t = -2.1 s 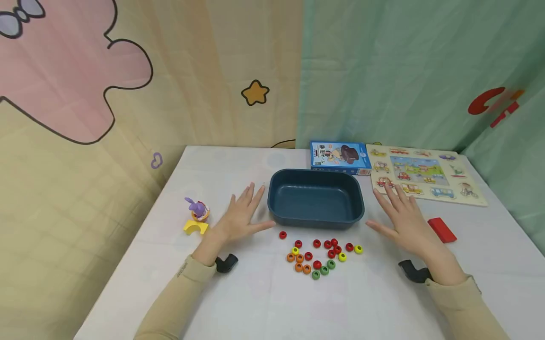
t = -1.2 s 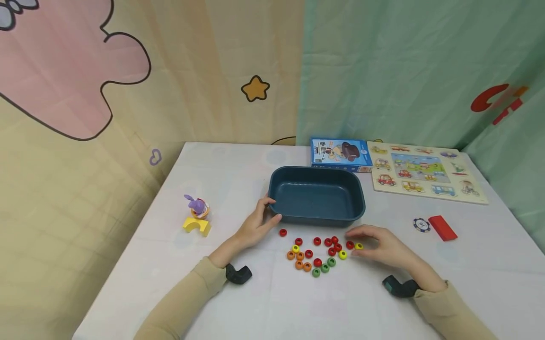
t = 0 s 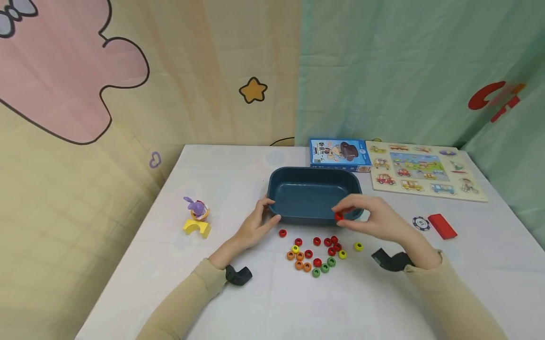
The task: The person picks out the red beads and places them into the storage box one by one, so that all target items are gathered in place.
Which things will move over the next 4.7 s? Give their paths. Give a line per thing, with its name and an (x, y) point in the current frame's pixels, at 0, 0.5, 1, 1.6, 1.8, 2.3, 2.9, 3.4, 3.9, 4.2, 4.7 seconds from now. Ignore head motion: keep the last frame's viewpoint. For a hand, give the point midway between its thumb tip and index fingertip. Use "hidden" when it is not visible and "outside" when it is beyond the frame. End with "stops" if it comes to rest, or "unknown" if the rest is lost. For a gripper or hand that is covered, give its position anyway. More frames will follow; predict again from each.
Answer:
red bead: (338, 216) (288, 180) (283, 188) stops
red bead: (334, 240) (334, 240) (334, 240) (334, 240) (334, 240) (334, 240) (334, 240) (335, 240) (335, 239) (321, 206) (296, 190)
right hand: (335, 220) (284, 181) (279, 190) (283, 186) (294, 180) (333, 242) (334, 242) (334, 240) (333, 241) (317, 209) (292, 190)

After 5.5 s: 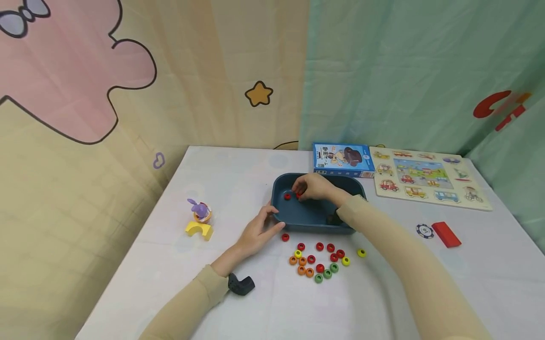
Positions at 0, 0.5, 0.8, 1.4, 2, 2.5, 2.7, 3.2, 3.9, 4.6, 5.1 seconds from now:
red bead: (340, 253) (340, 253) (340, 253) (340, 253) (341, 252) (341, 248) (340, 247) (333, 210) (301, 179) (309, 193) (310, 194)
right hand: (294, 196) (302, 186) (328, 222) (340, 248) (338, 251) (338, 251) (337, 249) (332, 212) (297, 181) (306, 192) (307, 193)

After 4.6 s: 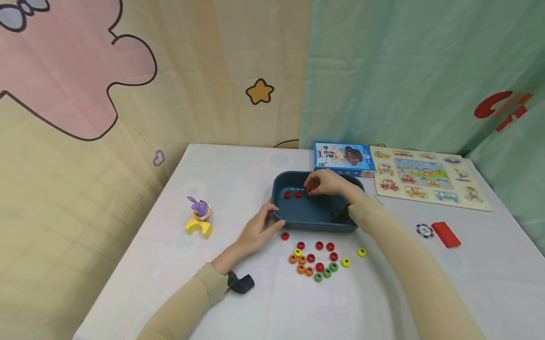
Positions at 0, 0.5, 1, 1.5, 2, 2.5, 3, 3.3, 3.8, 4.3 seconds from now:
red bead: (330, 246) (330, 246) (330, 246) (330, 246) (330, 246) (330, 246) (327, 247) (331, 233) (322, 182) (320, 187)
right hand: (306, 191) (307, 192) (319, 202) (331, 243) (324, 248) (324, 247) (323, 249) (328, 234) (319, 184) (317, 187)

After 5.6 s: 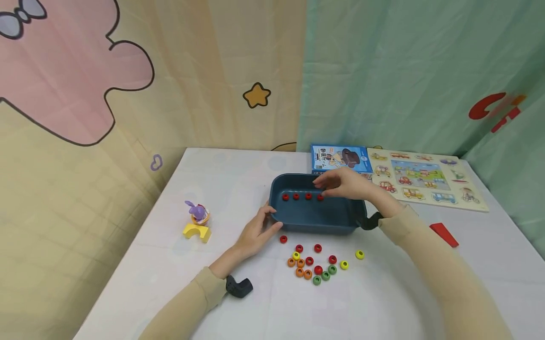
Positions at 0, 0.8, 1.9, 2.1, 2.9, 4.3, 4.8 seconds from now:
red bead: (318, 248) (318, 248) (327, 229) (335, 206) (335, 199) stops
right hand: (317, 191) (317, 248) (325, 233) (332, 211) (332, 200) (337, 221) (330, 256)

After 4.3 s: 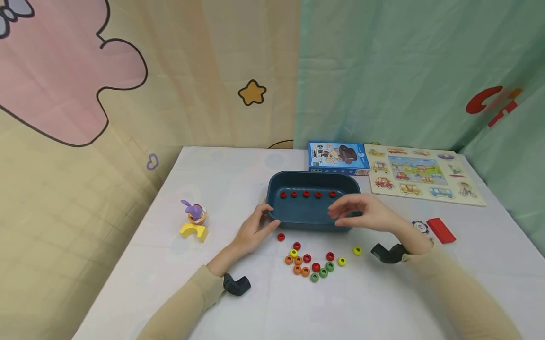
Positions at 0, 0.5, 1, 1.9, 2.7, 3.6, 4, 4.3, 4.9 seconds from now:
red bead: (330, 256) (330, 256) (329, 254) (291, 186) (285, 204) stops
right hand: (333, 218) (328, 253) (325, 257) (289, 188) (280, 202) (281, 200) (301, 214) (299, 246) (295, 248)

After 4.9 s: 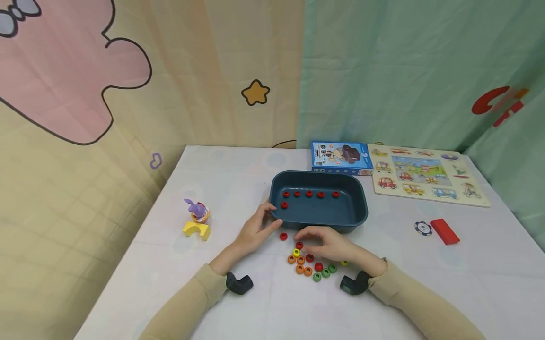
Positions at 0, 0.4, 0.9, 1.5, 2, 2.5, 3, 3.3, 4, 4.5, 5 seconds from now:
red bead: (299, 245) (301, 247) (303, 248) (298, 192) (296, 197) (296, 202) stops
right hand: (297, 247) (297, 250) (299, 251) (295, 192) (291, 194) (292, 201) (291, 202) (293, 191) (316, 259) (313, 264) (315, 259)

